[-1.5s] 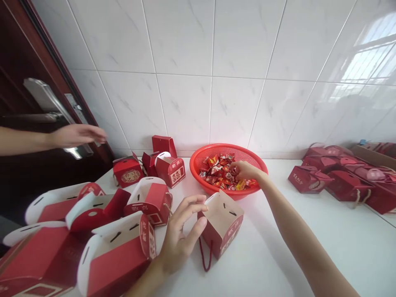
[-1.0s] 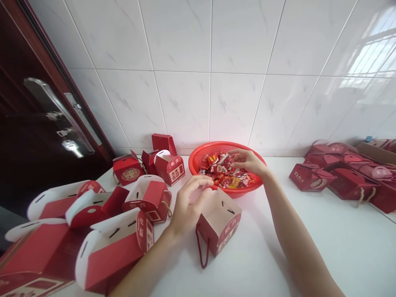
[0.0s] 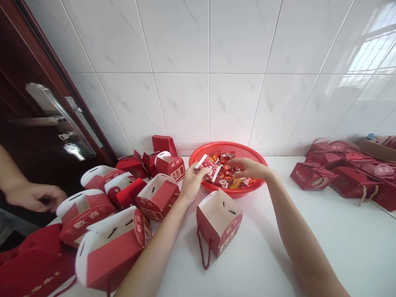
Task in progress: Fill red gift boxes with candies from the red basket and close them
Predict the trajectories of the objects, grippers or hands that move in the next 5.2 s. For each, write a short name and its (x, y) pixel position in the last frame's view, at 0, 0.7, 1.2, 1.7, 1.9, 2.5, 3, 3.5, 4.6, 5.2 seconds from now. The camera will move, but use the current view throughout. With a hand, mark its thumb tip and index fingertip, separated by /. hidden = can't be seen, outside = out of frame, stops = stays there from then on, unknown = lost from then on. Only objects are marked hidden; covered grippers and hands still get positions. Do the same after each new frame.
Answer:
yellow wrapped candy: hidden (230, 167) (229, 170) (223, 160) (222, 160) (213, 167) (209, 163) (213, 167) (215, 170) (215, 171)
left hand: (213, 167)/(209, 167) (212, 165)/(206, 154) (218, 164)/(222, 175) (222, 168)/(223, 172) (222, 169)/(224, 170) (220, 167)/(221, 168) (213, 163)/(214, 160) (218, 166)/(199, 149) (220, 172)/(210, 153) (220, 168)/(218, 162)
right hand: (233, 175)/(224, 165) (232, 174)/(233, 170) (226, 177)/(224, 172) (222, 169)/(219, 163) (222, 165)/(219, 163) (218, 163)/(217, 164) (227, 187)/(220, 188) (229, 172)/(224, 173) (225, 165)/(224, 155) (224, 166)/(221, 159)

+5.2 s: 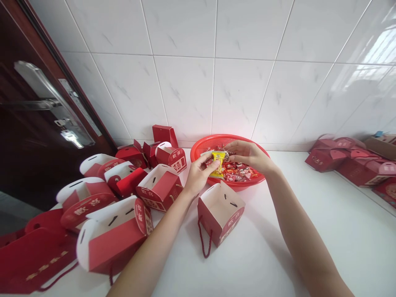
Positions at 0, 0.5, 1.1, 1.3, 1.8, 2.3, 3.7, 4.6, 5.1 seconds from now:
small red-orange wrapped candy: hidden hidden hidden hidden (234, 153) (229, 151) (223, 159) (219, 160) (218, 159)
right hand: (228, 159)/(225, 151) (232, 168)/(225, 166) (237, 181)/(233, 181) (231, 172)/(234, 176) (232, 149)/(233, 150) (230, 147)/(232, 147) (220, 164)/(219, 151) (218, 161)/(220, 150) (220, 159)/(221, 150)

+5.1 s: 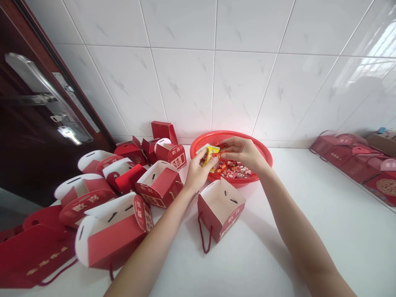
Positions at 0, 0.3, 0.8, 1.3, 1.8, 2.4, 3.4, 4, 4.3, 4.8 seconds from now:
red and white snack packet: (204, 158) (203, 156) (203, 153) (204, 154) (206, 156) (203, 155) (204, 156) (204, 156) (195, 148) (197, 148)
yellow wrapped candy: (212, 155) (211, 154) (212, 155) (213, 155) (215, 155) (211, 154) (212, 155) (212, 154) (203, 149) (205, 149)
small red-orange wrapped candy: (218, 155) (219, 155) (221, 157) (218, 155) (217, 154) (219, 155) (221, 156) (220, 157) (221, 161) (220, 217)
left hand: (221, 156)/(217, 148) (216, 154)/(216, 146) (217, 156)/(199, 137) (222, 156)/(203, 141) (215, 154)/(212, 145) (218, 152)/(211, 147) (219, 153)/(211, 147) (221, 154)/(213, 147) (210, 145)/(207, 140) (212, 144)/(209, 138)
right hand: (220, 156)/(221, 146) (229, 146)/(233, 145) (227, 156)/(225, 155) (219, 154)/(221, 154) (217, 153)/(223, 153) (230, 148)/(230, 152) (227, 148)/(224, 148) (212, 155)/(215, 154) (221, 162)/(221, 160) (222, 188)/(215, 192)

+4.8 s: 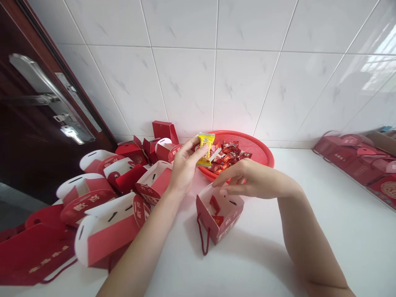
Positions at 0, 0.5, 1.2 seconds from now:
red and white snack packet: (197, 148) (205, 149) (188, 142)
yellow wrapped candy: (205, 149) (216, 152) (219, 195)
left hand: (212, 145)/(209, 138) (223, 152)/(221, 142) (190, 137)/(185, 126)
right hand: (222, 190)/(215, 193) (212, 167)/(223, 160) (224, 195)/(229, 193)

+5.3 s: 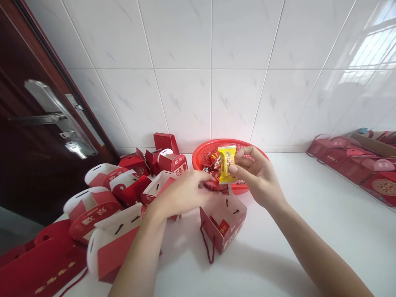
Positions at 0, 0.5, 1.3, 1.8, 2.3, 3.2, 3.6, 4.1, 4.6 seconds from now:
red and white snack packet: (214, 186) (209, 168) (206, 157) (207, 159) (206, 168) (203, 164) (208, 170) (229, 183) (230, 211)
yellow wrapped candy: (227, 164) (222, 169) (216, 167) (218, 169) (220, 179) (223, 203) (225, 218) stops
left hand: (220, 194)/(221, 192) (211, 155)/(215, 156) (217, 156)/(214, 164) (221, 158)/(218, 170) (225, 169)/(221, 179) (214, 168)/(214, 165) (213, 176)/(218, 158) (221, 191)/(222, 175) (212, 236)/(216, 218)
right hand: (229, 167)/(238, 162) (225, 179)/(234, 167) (218, 186)/(220, 176) (219, 185)/(224, 179) (224, 182)/(229, 171) (239, 210)/(232, 220) (236, 184)/(235, 187) (237, 185)/(232, 181) (237, 200)/(228, 207)

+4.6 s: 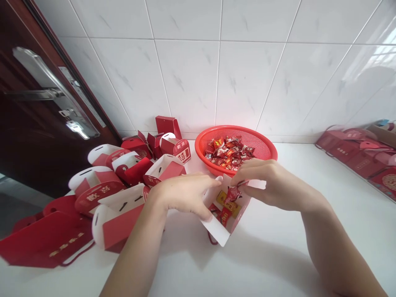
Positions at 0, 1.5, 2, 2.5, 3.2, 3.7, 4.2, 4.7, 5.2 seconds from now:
red and white snack packet: (233, 196) (223, 210) (223, 210) hidden hidden hidden hidden hidden hidden
left hand: (212, 218)/(217, 202) (212, 216)/(217, 184) (219, 208)/(213, 181) (215, 203)/(211, 189) (213, 200)/(212, 185) (217, 196)/(213, 186) (216, 197)/(216, 186) (223, 199)/(223, 187) unknown
right hand: (240, 186)/(230, 192) (243, 208)/(232, 207) (246, 210)/(252, 214) (243, 212)/(245, 221) (239, 206)/(246, 215) (238, 204)/(245, 214) unknown

